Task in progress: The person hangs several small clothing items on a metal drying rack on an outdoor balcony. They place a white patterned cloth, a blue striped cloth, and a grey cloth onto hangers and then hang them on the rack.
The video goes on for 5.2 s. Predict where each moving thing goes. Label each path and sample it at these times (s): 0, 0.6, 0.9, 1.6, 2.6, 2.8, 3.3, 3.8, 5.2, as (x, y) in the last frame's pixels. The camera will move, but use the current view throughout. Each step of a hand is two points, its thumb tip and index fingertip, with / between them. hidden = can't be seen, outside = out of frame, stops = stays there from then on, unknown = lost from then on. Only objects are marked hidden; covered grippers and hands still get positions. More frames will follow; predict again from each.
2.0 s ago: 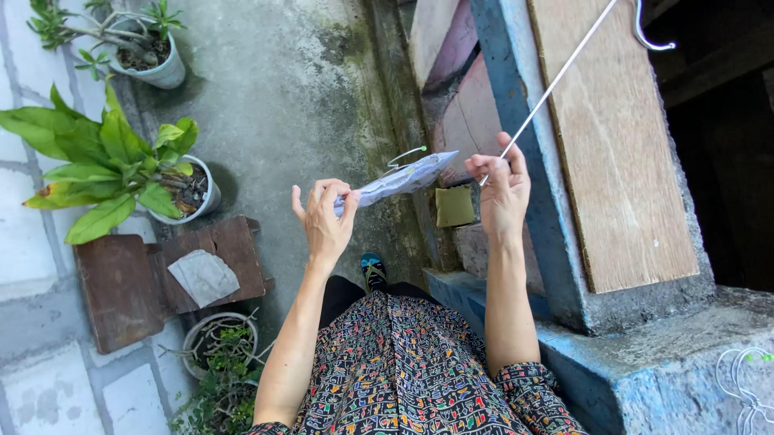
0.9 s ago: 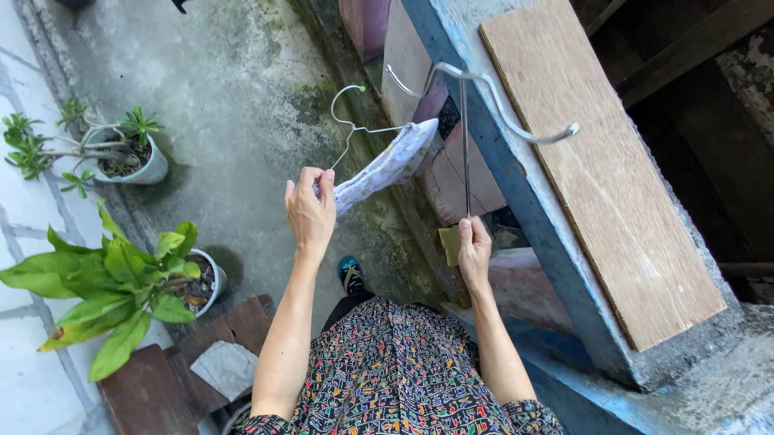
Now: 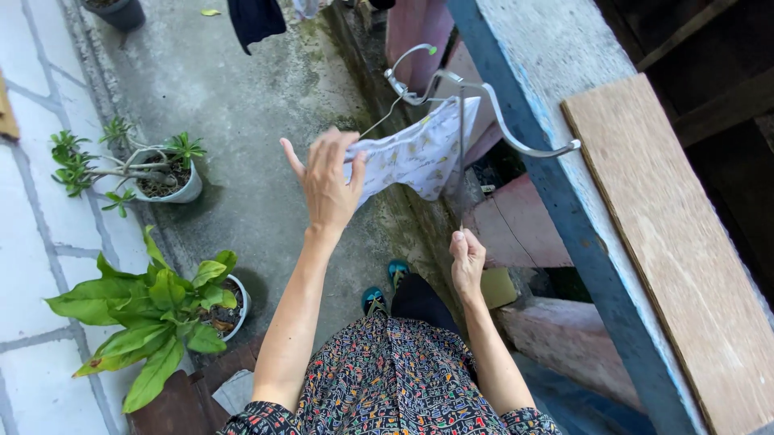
white patterned baby pants: (414, 155) (413, 64) (413, 46) (396, 84) (392, 163) (406, 173) (439, 192) (451, 194) (575, 355)
wire hanger with green tip: (400, 97) outside outside outside (452, 96) (460, 102) (485, 109) (508, 112) (687, 344)
metal double-hook pole: (462, 139) (498, 27) (507, 11) (529, 47) (530, 165) (538, 171) (563, 175) (579, 189) outside
left hand: (364, 151)/(358, 137) (350, 121)/(319, 80) (351, 118)/(321, 71) (337, 141)/(296, 97) (361, 215)/(310, 187) (376, 225)/(324, 202) (406, 245)/(356, 223) (411, 244)/(364, 215) (517, 327)/(521, 279)
right hand: (458, 231)/(453, 253) (475, 155)/(467, 185) (484, 143)/(478, 173) (472, 178)/(461, 207) (487, 274)/(478, 298) (504, 279)/(494, 303) (535, 291)/(525, 316) (540, 301)/(525, 327) outside

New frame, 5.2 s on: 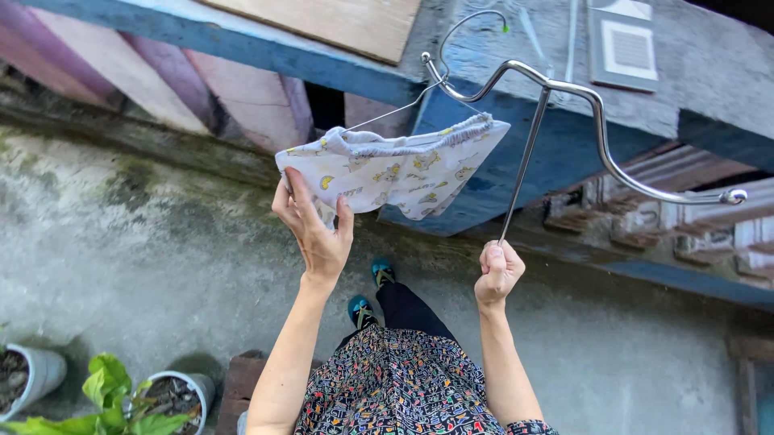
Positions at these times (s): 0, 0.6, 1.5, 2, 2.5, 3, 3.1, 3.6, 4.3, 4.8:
white patterned baby pants: (393, 167) (489, 180) (634, 242) (726, 265) (730, 290) (711, 284) (701, 276) (681, 239) (718, 222) outside
wire hanger with green tip: (438, 83) (563, 108) (711, 173) outside outside (754, 233) (746, 228) (720, 194) (728, 164) outside
metal double-hook pole: (530, 147) (628, 192) (756, 268) outside outside (773, 315) (768, 307) (750, 267) outside outside
left hand: (346, 195)/(296, 168) (430, 213)/(410, 174) (557, 259)/(567, 218) (644, 303)/(661, 265) (650, 331)/(672, 292) (622, 323)/(645, 283) (617, 316)/(639, 276) (619, 279)/(634, 237) (671, 246)/(683, 217) (704, 283)/(729, 256)
right hand: (494, 245)/(486, 273) (552, 286)/(535, 308) (658, 347)/(629, 365) (729, 374)/(698, 391) (728, 398)/(702, 416) (704, 390)/(679, 409) (698, 384)/(673, 404) (706, 348)/(684, 369) outside/(767, 321) outside

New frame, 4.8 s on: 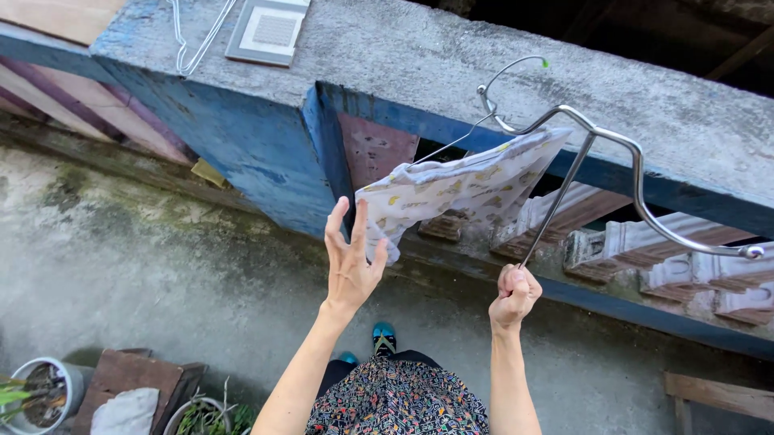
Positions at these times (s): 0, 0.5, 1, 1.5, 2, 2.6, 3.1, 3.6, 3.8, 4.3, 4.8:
white patterned baby pants: (460, 188) (431, 217) (447, 253) (579, 190) (773, 61) outside hidden hidden hidden hidden outside
wire hanger with green tip: (491, 115) (479, 148) (515, 148) outside outside hidden hidden hidden hidden hidden hidden
metal double-hook pole: (565, 187) (543, 225) (600, 247) outside outside hidden hidden hidden hidden hidden hidden
left hand: (384, 238)/(365, 201) (368, 295)/(344, 258) (379, 330)/(356, 299) (470, 307)/(454, 272) (591, 250)/(625, 209) (760, 168)/outside outside unknown
right hand: (518, 270)/(507, 294) (494, 318)/(484, 339) (521, 354)/(503, 375) (656, 315)/(618, 333) outside/(768, 227) outside unknown

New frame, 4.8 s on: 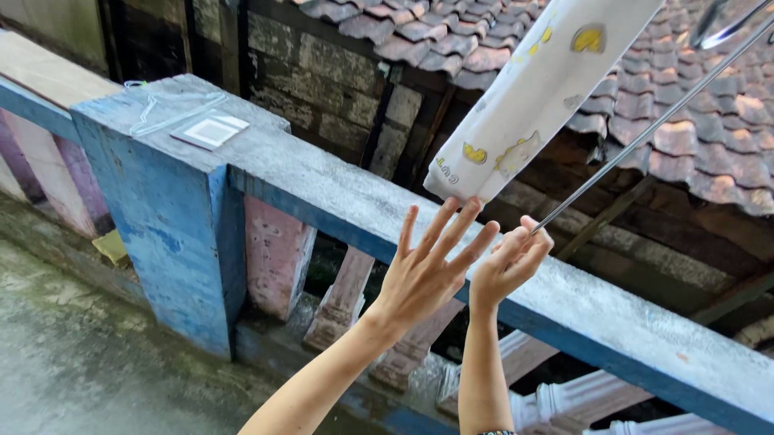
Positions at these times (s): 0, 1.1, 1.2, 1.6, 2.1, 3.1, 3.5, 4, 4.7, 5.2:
metal double-hook pole: (659, 121) (386, 280) (359, 277) (297, 245) (266, 229) (282, 156) (282, 152) (258, 143) stops
left hand: (456, 255)/(496, 225) (298, 365)/(306, 330) (275, 373)/(284, 336) (209, 375)/(213, 334) (204, 362)/(208, 323) (261, 257)/(262, 230) (266, 246)/(268, 219) (249, 218)/(249, 191) (168, 191)/(154, 160) (150, 189)/(138, 154)
right hand: (527, 229)/(528, 217) (352, 370)/(348, 361) (330, 374)/(327, 364) (278, 363)/(276, 347) (276, 335)/(272, 327) (335, 223)/(331, 212) (334, 217)/(330, 207) (282, 194)/(293, 184) (180, 173)/(185, 161) (154, 151)/(160, 151)

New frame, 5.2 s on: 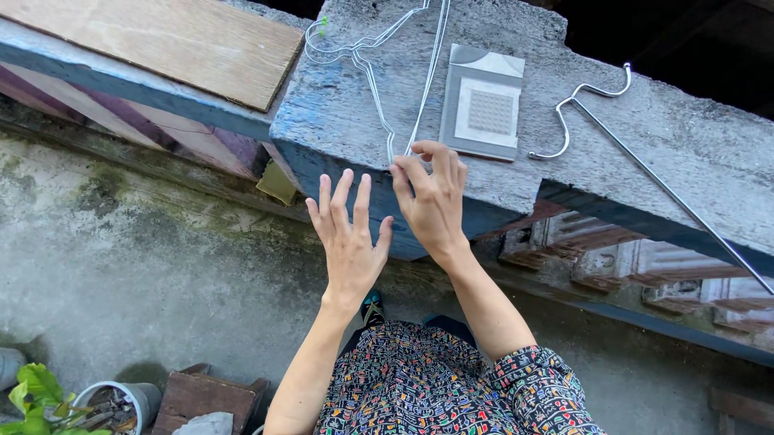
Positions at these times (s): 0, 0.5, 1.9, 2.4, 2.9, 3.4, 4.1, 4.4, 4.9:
wire hanger with green tip: (389, 60) (384, 60) (653, 302) (722, 398) outside outside outside outside outside
left hand: (389, 216)/(369, 176) (381, 211)/(365, 170) (512, 332)/(538, 307) (554, 391)/(590, 374) (571, 429)/(611, 417) outside outside outside outside
right hand: (391, 165)/(397, 162) (403, 153)/(407, 151) (601, 400)/(579, 384) outside outside outside outside outside outside

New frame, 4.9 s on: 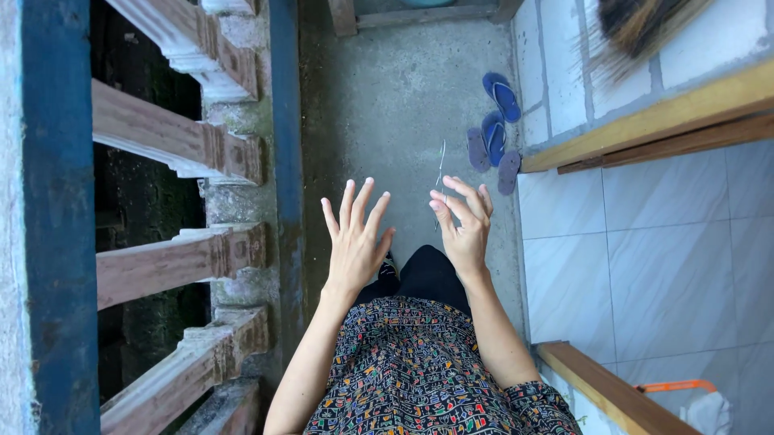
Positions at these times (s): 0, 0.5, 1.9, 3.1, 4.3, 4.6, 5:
wire hanger with green tip: (439, 181) (428, 125) (412, 19) (446, 17) outside outside outside
left hand: (392, 230)/(389, 196) (392, 176)/(384, 144) (400, 71)/(384, 6) (409, 67)/(418, 5) (396, 25)/outside (395, 14)/outside (392, 8)/outside
right hand: (430, 201)/(430, 191) (438, 141)/(430, 135) (513, 15)/(506, 23) (471, 28)/(467, 34) outside outside outside

